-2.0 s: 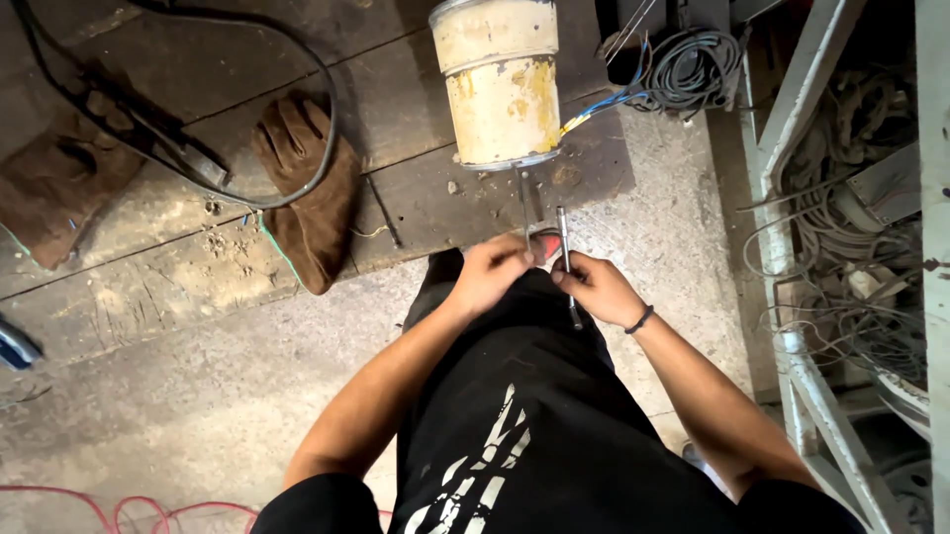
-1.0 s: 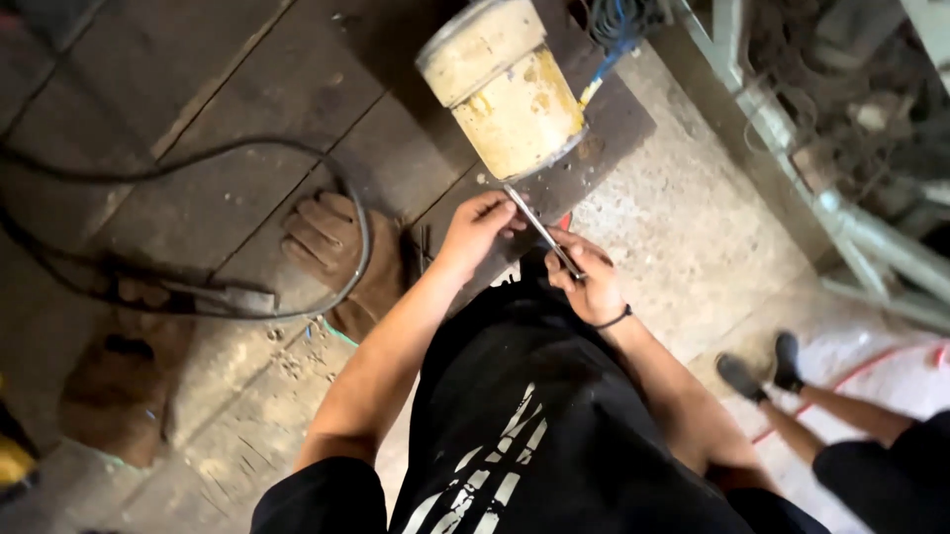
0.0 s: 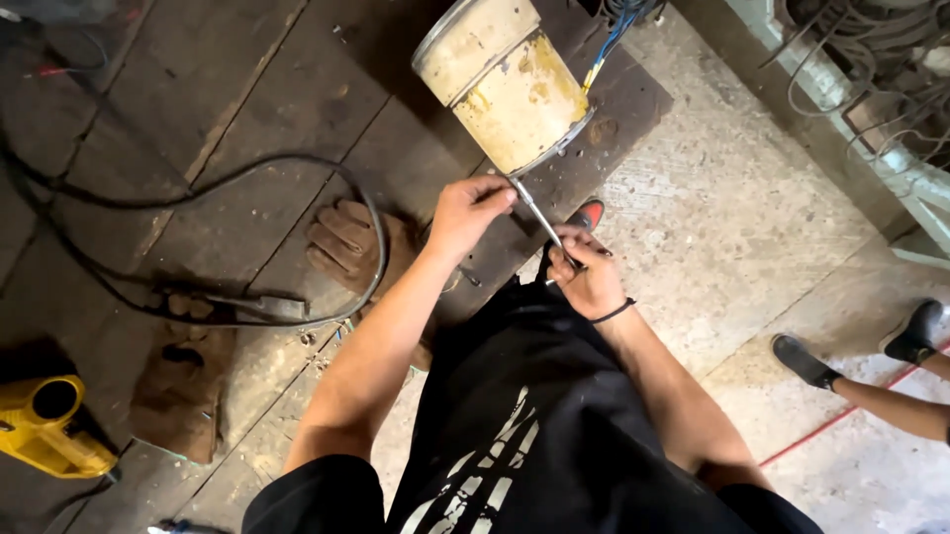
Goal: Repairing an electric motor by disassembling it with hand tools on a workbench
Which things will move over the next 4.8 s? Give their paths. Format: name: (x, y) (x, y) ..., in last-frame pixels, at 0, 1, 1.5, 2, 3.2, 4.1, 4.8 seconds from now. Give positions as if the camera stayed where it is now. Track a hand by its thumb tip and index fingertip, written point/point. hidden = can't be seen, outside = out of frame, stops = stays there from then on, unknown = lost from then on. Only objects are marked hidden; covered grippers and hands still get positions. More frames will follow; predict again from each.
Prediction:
cream cylindrical electric motor: (503, 83) (502, 69) (507, 62) (512, 71) stops
left hand: (513, 194)/(516, 189) (578, 116)/(588, 89) (598, 97)/(600, 80) (522, 204)/(513, 197) (540, 182)/(553, 180) (536, 182)/(551, 161) (540, 186)/(539, 181)
right hand: (566, 242)/(555, 228) (572, 236)/(561, 235) (568, 238)/(558, 204) (546, 238)/(562, 230) (603, 275)/(572, 237) (562, 241)/(568, 233) (549, 243)/(574, 226)

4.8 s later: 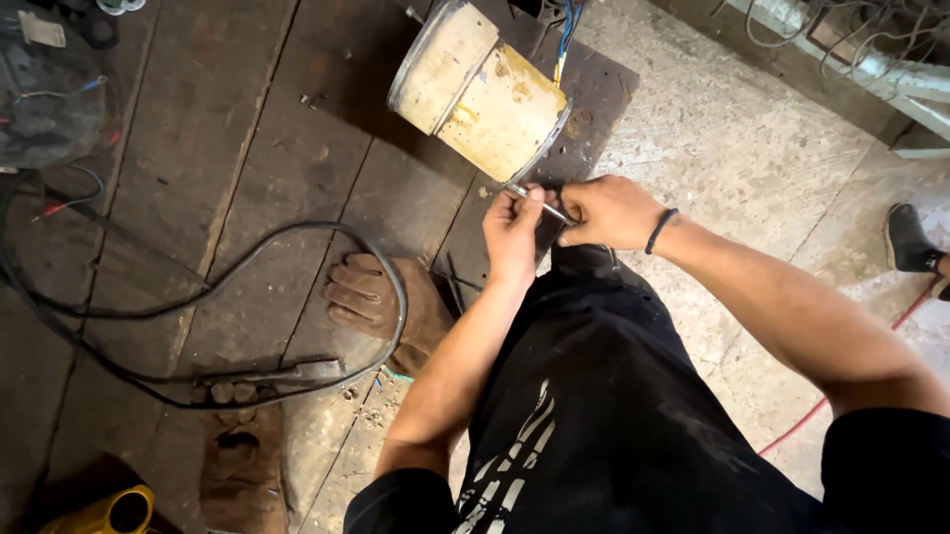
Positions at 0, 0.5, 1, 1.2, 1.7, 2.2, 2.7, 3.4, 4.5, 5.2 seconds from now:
steel T-handle socket wrench: (552, 212) (553, 214) (560, 220) (560, 216) (558, 217) (560, 216) (559, 213) (558, 216) (568, 216) (584, 215)
left hand: (536, 190)/(533, 185) (541, 190)/(534, 184) (522, 189)/(538, 162) (535, 187)/(537, 180) (535, 188)/(535, 172) (532, 191)/(544, 166) (527, 191)/(538, 165) (540, 187)/(542, 179) (530, 185)/(542, 168) (524, 171)/(537, 169)
right hand: (559, 241)/(579, 219) (558, 243)/(575, 220) (564, 243)/(572, 234) (560, 239)/(577, 219) (569, 244)/(578, 234) (570, 238)/(575, 230) (568, 243)/(576, 231) (562, 239)/(571, 219) (576, 243)/(580, 232) (587, 237)/(599, 219)

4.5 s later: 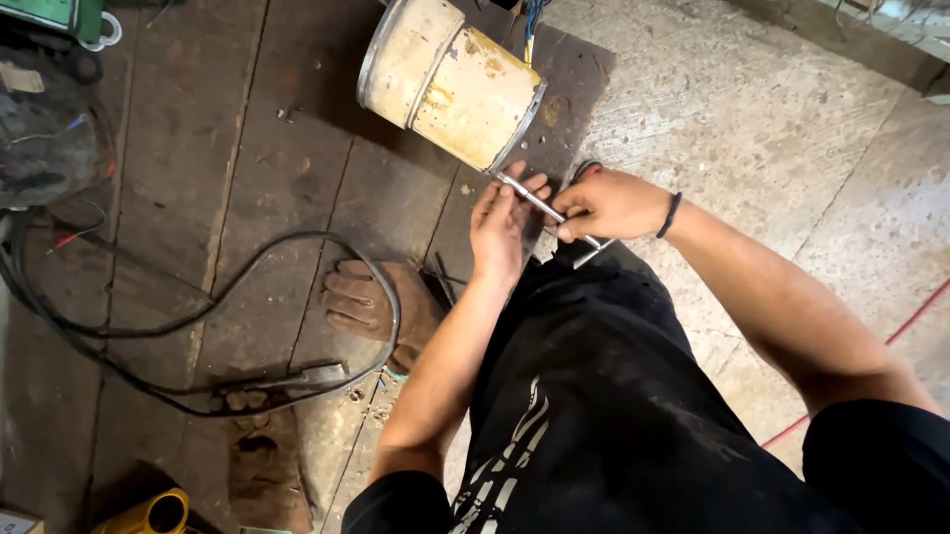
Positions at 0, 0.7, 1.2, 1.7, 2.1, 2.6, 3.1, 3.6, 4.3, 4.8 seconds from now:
cream cylindrical electric motor: (451, 82) (451, 82) (451, 82) (451, 82) (451, 82) (451, 82) (448, 112) (418, 167) (406, 193) (410, 193)
steel T-handle socket wrench: (548, 211) (564, 208) (587, 49) (516, 71) (533, 56) (631, 135) (626, 199) (574, 192) (549, 220) (546, 212)
long dark motor bolt: hidden (494, 171) (523, 194) (517, 203) (548, 216) (454, 290) (465, 301) stops
left hand: (506, 183)/(518, 164) (498, 169)/(514, 166) (542, 213)/(556, 214) (530, 208)/(531, 216) (570, 240)/(565, 245) (463, 314)/(456, 338) (530, 71)/(512, 17) (467, 176)/(440, 133) (442, 198)/(428, 166) (444, 194)/(433, 164)
right hand: (557, 238)/(563, 225) (568, 231)/(581, 210) (586, 68)/(595, 68) (519, 90)/(502, 82) (534, 75)/(521, 75) (631, 152)/(614, 144) (655, 274)/(622, 186) (600, 209)/(584, 192) (580, 237)/(561, 219) (580, 231)/(559, 211)

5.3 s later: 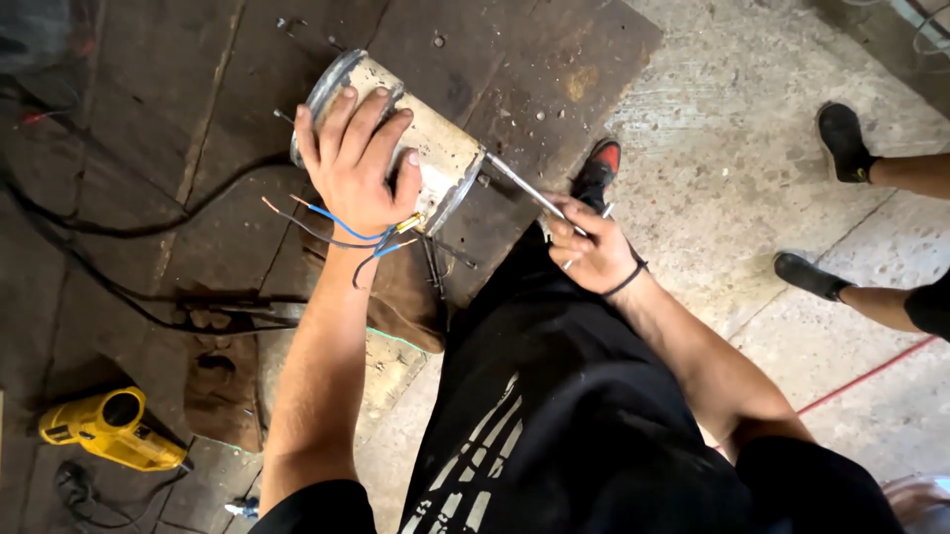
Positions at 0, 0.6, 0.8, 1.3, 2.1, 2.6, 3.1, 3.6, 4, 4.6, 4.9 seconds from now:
cream cylindrical electric motor: (390, 142) (386, 143) (387, 142) (386, 140) (384, 142) (382, 141) (395, 120) (391, 121) (387, 143) stops
steel T-handle socket wrench: (536, 194) (535, 195) (534, 195) (533, 195) (531, 198) (531, 193) (537, 174) (540, 179) (533, 187) stops
left hand: (413, 152)/(411, 117) (405, 149)/(407, 115) (403, 149)/(405, 117) (402, 146)/(405, 117) (399, 147)/(405, 118) (400, 147)/(403, 120) (443, 92)/(439, 84) (426, 102)/(431, 101) (407, 147)/(411, 131) (398, 158)/(405, 145) (397, 160)/(403, 145)
right hand: (566, 213)/(543, 195) (565, 214)/(547, 198) (564, 214)/(546, 199) (562, 216)/(545, 200) (558, 221)/(546, 201) (557, 213)/(545, 192) (524, 267)/(547, 170) (547, 194)/(553, 187) (533, 202)/(541, 194) (522, 197)/(530, 195) (516, 199)/(535, 180)

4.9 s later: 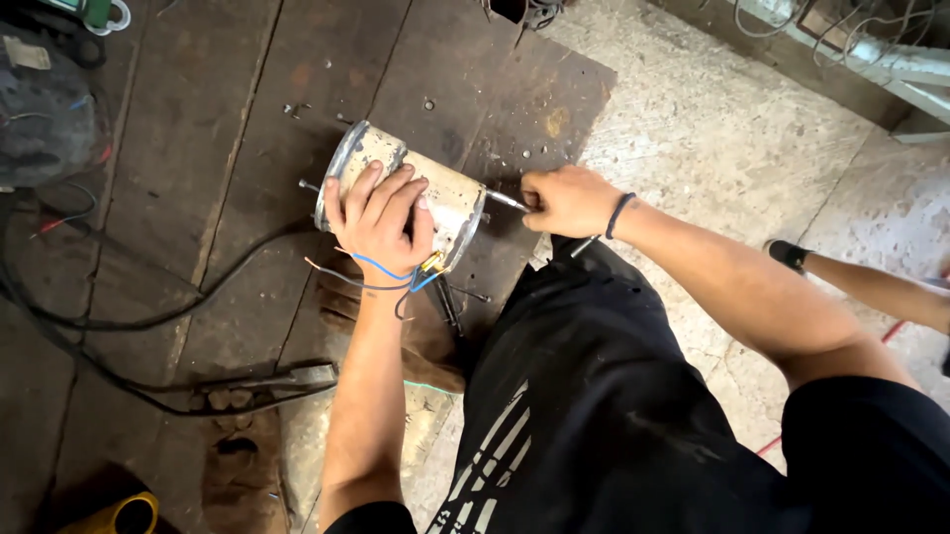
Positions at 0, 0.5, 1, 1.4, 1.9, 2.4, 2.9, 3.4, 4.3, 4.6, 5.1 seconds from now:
right hand: (522, 224)/(534, 205) (521, 228)/(528, 203) (503, 254)/(509, 235) (492, 181)/(487, 205) (495, 181)/(488, 198) (490, 182)/(485, 202) (496, 178)/(487, 199) (494, 185)/(492, 195) (497, 196)/(496, 195) (487, 210)/(490, 200) (510, 174)/(492, 207)

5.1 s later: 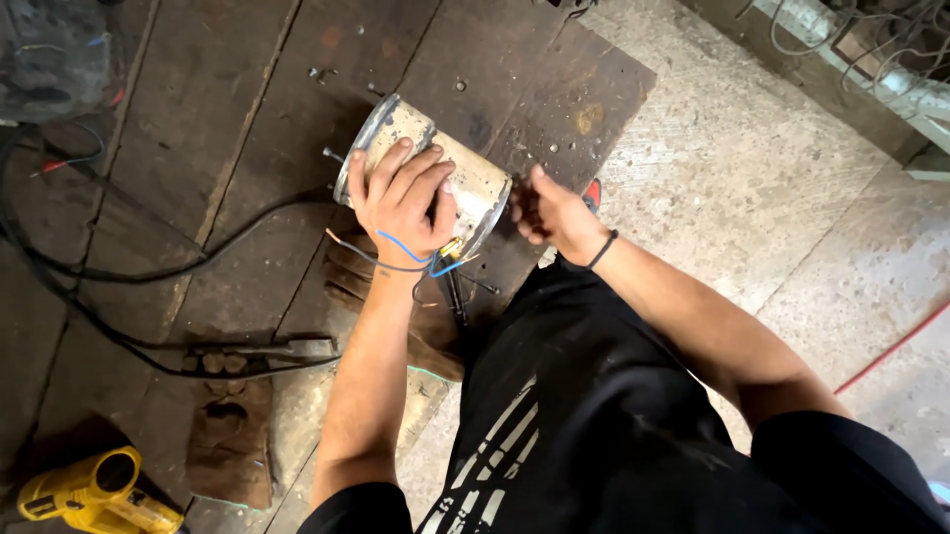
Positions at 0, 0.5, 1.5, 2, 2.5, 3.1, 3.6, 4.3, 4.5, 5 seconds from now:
cream cylindrical electric motor: (423, 175) (423, 175) (399, 201) (399, 187) (453, 134) (460, 119) (493, 96) (401, 203) (397, 209) (400, 212)
left hand: (449, 182)/(453, 169) (448, 179)/(453, 167) (377, 292)/(364, 274) (446, 235)/(447, 232) (541, 91)/(532, 75) (548, 91)/(504, 65) (346, 199)/(327, 186) (296, 222)/(274, 214) (249, 234)/(245, 242) (103, 317)/(72, 344)
right hand: (537, 170)/(513, 201) (519, 173)/(510, 199) (509, 290)/(504, 281) (526, 221)/(522, 204) (577, 88)/(568, 85) (593, 83)/(576, 64) (577, 111)/(546, 66) (439, 284)/(386, 251) (443, 281)/(392, 254) (469, 184)/(444, 158)

